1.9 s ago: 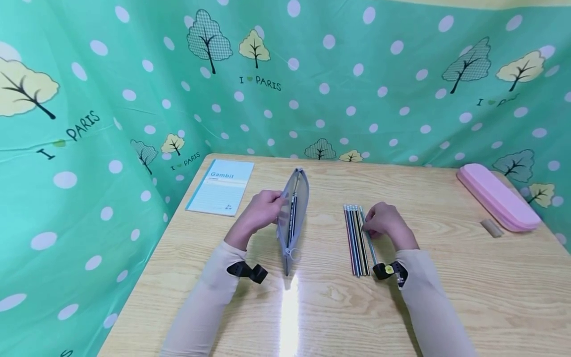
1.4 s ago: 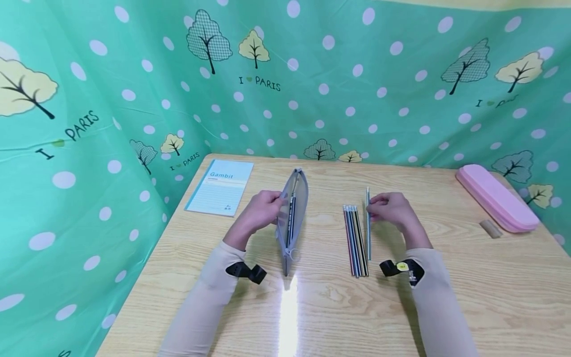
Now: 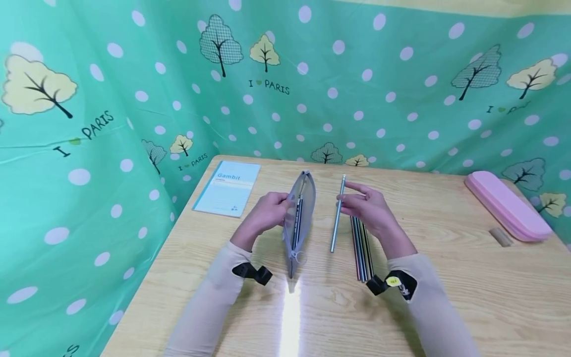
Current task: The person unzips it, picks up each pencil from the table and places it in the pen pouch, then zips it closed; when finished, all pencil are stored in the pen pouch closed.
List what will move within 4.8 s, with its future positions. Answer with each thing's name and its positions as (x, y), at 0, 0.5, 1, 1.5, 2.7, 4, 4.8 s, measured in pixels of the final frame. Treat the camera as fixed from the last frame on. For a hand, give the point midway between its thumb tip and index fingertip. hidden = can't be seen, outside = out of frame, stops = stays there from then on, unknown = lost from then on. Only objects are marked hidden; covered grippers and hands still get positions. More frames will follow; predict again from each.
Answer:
light blue pencil: (337, 214) (310, 205) (304, 205) (303, 201) hidden hidden hidden
black pencil: (368, 248) (368, 248) (368, 248) (368, 248) (368, 248) (374, 248) (356, 233)
right hand: (342, 190) (314, 181) (309, 180) (308, 180) (365, 224) (365, 232) (353, 214)

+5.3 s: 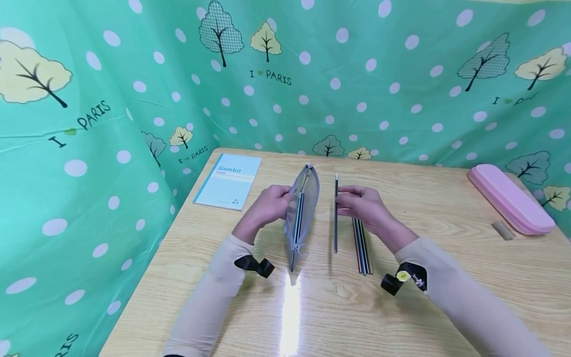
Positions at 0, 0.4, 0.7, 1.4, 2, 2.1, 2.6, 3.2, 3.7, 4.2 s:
black pencil: (336, 213) (321, 200) (315, 193) (308, 195) hidden hidden hidden hidden hidden hidden
right hand: (336, 194) (324, 183) (318, 177) (312, 178) (324, 181) (333, 181) (356, 207) (363, 222) stops

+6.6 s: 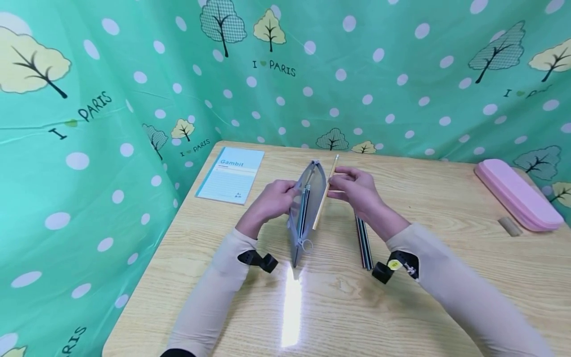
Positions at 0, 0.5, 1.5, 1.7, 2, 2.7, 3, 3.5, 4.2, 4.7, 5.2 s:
yellow pencil: (326, 192) (313, 193) hidden hidden hidden hidden hidden hidden hidden hidden hidden
dark blue pencil: (366, 235) (366, 235) (366, 235) (366, 235) (366, 235) (369, 234) (371, 235) (375, 237) (367, 228) (356, 216) (337, 211)
right hand: (330, 176) (317, 176) (363, 197) (370, 207) (367, 212) (364, 217) (365, 218) (368, 219) (362, 208) (354, 195) (337, 188)

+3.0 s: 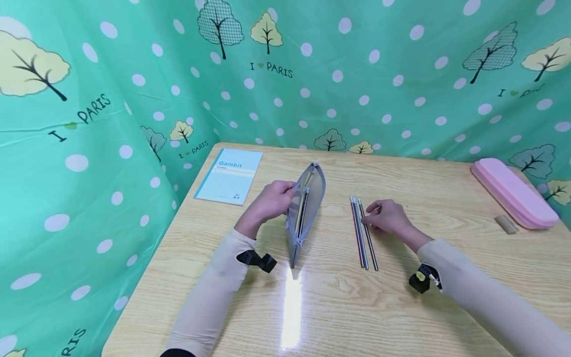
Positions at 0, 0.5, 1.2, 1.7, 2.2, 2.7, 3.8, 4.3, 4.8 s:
dark blue pencil: (368, 234) (373, 236) (364, 227) (353, 215) (334, 210) (319, 200) hidden hidden hidden
right hand: (363, 218) (366, 219) (359, 208) (352, 195) (335, 188) (324, 179) (334, 181) (359, 204) (357, 216)

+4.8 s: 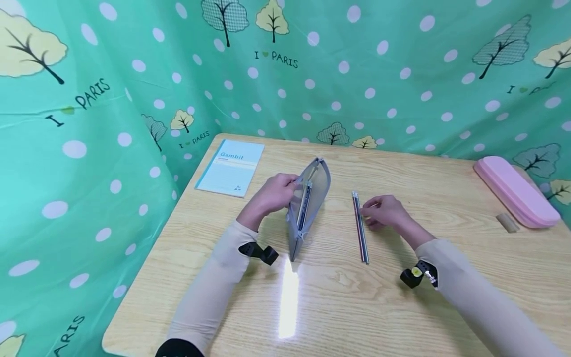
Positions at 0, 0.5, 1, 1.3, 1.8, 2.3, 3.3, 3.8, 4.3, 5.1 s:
light blue pencil: (361, 228) (363, 230) (367, 230) (365, 227) (354, 207) (343, 194) (317, 190) (306, 206) hidden hidden
right hand: (359, 211) (358, 215) (359, 215) (358, 208) (356, 189) (348, 177) (324, 174) (337, 171) (359, 189) (353, 206)

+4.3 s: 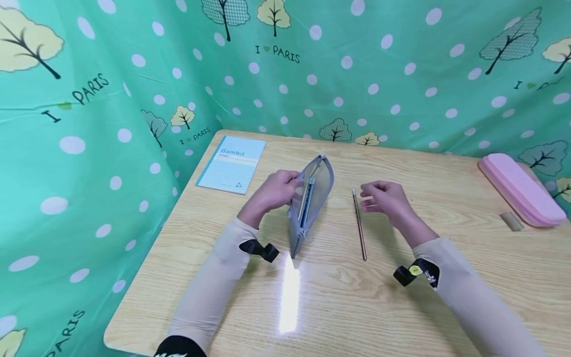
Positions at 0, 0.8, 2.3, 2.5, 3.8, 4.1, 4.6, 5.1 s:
red pencil: (360, 225) (359, 225) (347, 199) (341, 194) (331, 180) (328, 183) (320, 188) (307, 203)
right hand: (361, 187) (354, 204) (348, 179) (344, 174) (337, 162) (333, 165) (326, 169) (327, 170)

